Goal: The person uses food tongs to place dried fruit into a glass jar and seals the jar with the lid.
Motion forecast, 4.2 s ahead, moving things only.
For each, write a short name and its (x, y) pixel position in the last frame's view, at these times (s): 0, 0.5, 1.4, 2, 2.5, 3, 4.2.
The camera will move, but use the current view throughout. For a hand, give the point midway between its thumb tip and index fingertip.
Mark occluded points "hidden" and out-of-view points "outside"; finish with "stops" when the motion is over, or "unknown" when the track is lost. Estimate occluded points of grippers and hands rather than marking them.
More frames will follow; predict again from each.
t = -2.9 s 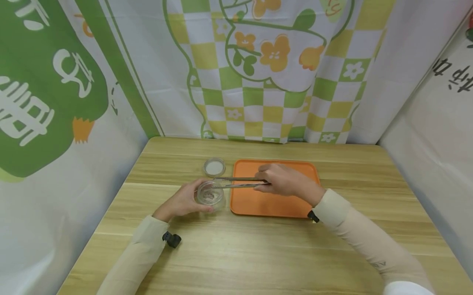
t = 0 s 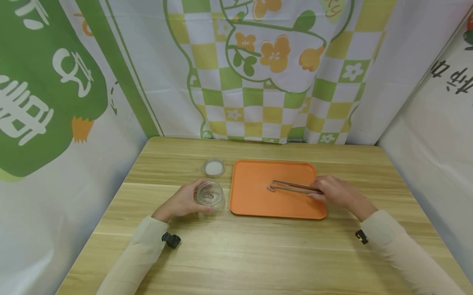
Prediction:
metal food tongs: (300, 188) (299, 189) (305, 192) (302, 185) (295, 183) (285, 183) (252, 185)
small dried fruit piece: (272, 184) (273, 185) (278, 186) (274, 179) (266, 178) (256, 181) (221, 187)
right hand: (303, 195) (303, 196) (308, 197) (305, 192) (297, 190) (289, 190) (261, 191)

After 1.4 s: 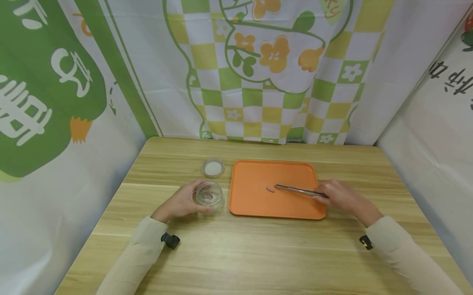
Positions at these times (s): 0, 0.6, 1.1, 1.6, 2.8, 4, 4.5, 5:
metal food tongs: (305, 192) (301, 185) (294, 183) (284, 183) (251, 185) (253, 183) (277, 186) (291, 192)
small dried fruit piece: (277, 186) (273, 179) (265, 179) (255, 181) (221, 187) hidden hidden hidden
right hand: (308, 197) (304, 192) (296, 190) (288, 190) (260, 191) (261, 189) (281, 193) (296, 198)

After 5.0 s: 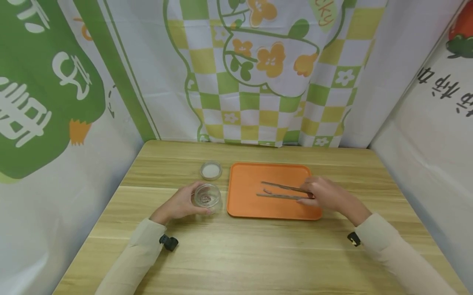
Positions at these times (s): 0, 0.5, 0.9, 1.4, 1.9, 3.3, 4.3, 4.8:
metal food tongs: (288, 193) (296, 197) (296, 198) (296, 197) (295, 192) (265, 187) (237, 190) (239, 190)
small dried fruit piece: (267, 192) (267, 192) (267, 191) (267, 191) (265, 186) (235, 186) (205, 192) hidden
right hand: (293, 199) (301, 205) (298, 205) (298, 204) (299, 199) (271, 194) (247, 194) (249, 194)

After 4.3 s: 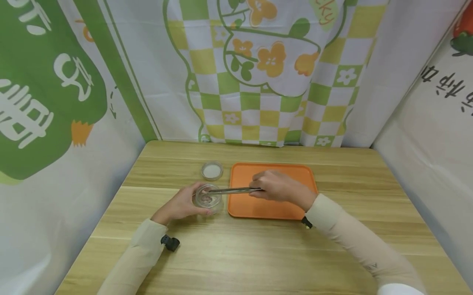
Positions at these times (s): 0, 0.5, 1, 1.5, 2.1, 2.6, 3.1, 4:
metal food tongs: (237, 190) (240, 190) (261, 185) (288, 181) (323, 178) (340, 179) (343, 179) (341, 184)
right hand: (248, 194) (249, 194) (266, 190) (293, 190) (327, 190) (343, 193) (345, 192) (337, 194)

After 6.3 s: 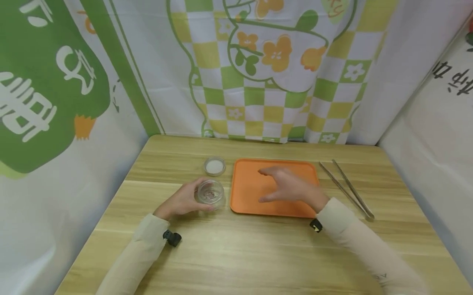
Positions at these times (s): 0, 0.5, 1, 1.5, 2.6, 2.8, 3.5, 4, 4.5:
left hand: (208, 193) (208, 193) (208, 192) (208, 192) (195, 167) (199, 165) (208, 166) (208, 167) (203, 164)
right hand: (252, 184) (222, 188) (206, 196) stops

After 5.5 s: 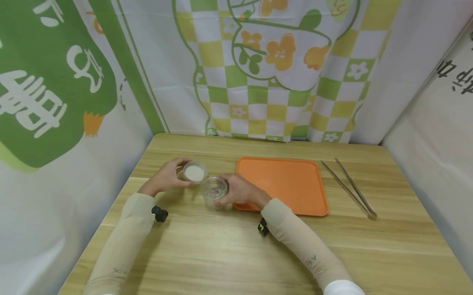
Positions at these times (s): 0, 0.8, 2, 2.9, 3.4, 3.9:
round white jar lid: (194, 173) (191, 178) (202, 179) (207, 180) stops
left hand: (189, 172) (186, 178) (197, 177) (203, 178) stops

